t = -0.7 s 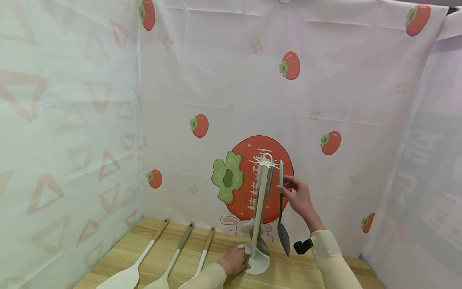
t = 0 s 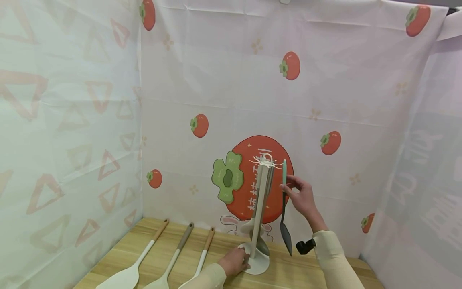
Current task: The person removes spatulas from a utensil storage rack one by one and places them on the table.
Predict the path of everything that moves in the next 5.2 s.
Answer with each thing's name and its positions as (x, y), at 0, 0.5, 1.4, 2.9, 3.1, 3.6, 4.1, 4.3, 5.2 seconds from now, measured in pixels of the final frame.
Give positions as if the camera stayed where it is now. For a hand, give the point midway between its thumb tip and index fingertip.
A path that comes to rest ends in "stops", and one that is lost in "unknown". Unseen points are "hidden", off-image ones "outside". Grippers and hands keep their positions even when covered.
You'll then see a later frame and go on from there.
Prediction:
black spatula with mint handle: (284, 207) (286, 209) (293, 219) (301, 241) (300, 244) (299, 252) (299, 257) (299, 258) (300, 265)
right hand: (279, 182) (282, 183) (288, 192) (294, 214) (293, 217) (292, 227) (291, 235) (291, 239) (294, 249)

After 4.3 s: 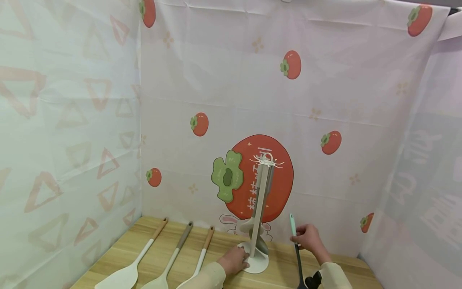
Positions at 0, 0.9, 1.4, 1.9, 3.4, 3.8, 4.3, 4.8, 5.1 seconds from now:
black spatula with mint handle: (298, 258) (300, 265) (299, 267) (299, 269) (299, 275) stops
right hand: (290, 238) (293, 249) (293, 252) (293, 255) (293, 265) (293, 266) (293, 264) (295, 249) (292, 233)

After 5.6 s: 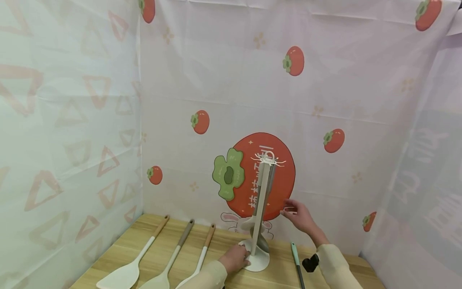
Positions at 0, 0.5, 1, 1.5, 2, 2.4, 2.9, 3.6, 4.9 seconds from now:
stainless steel spatula: (266, 204) (266, 204) (266, 204) (266, 205) (268, 207) (270, 208) (272, 209) (274, 209) (279, 209)
right hand: (280, 207) (275, 190) (271, 181) (268, 181) (268, 182) (270, 184) (272, 185) (274, 185) (280, 181)

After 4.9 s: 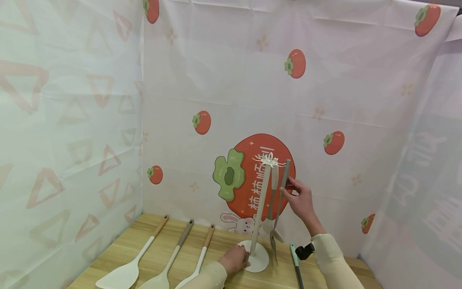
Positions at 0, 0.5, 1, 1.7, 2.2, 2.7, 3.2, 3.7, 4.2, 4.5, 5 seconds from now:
stainless steel spatula: (279, 210) (281, 211) (282, 213) (287, 219) (296, 221) (306, 224) (316, 229) (324, 236) (328, 241) (329, 243) (331, 247)
right hand: (280, 182) (284, 183) (286, 184) (289, 189) (298, 191) (308, 193) (316, 195) (321, 201) (323, 208) (323, 211) (323, 216)

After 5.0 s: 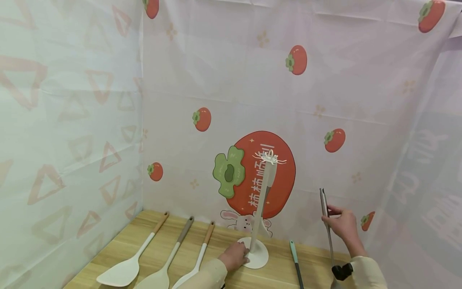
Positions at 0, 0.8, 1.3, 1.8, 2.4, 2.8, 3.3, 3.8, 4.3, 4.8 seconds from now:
stainless steel spatula: (331, 244) (332, 251) (332, 256) (330, 261) (331, 266) (332, 270) (332, 273) (332, 274) stops
right hand: (323, 213) (321, 227) (321, 235) (320, 241) (321, 251) (322, 257) (323, 261) (324, 266) stops

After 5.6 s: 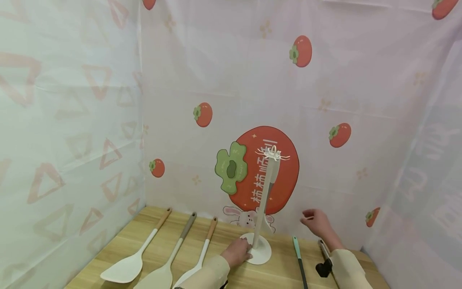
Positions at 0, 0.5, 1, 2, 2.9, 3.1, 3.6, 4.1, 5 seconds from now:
white spatula with metal shaft: (270, 193) (270, 193) (270, 193) (271, 194) (275, 194) (276, 193) (279, 192) (282, 194) (299, 203)
right hand: (300, 218) (279, 185) (273, 174) (272, 173) (277, 172) (278, 171) (282, 171) (286, 171) (302, 180)

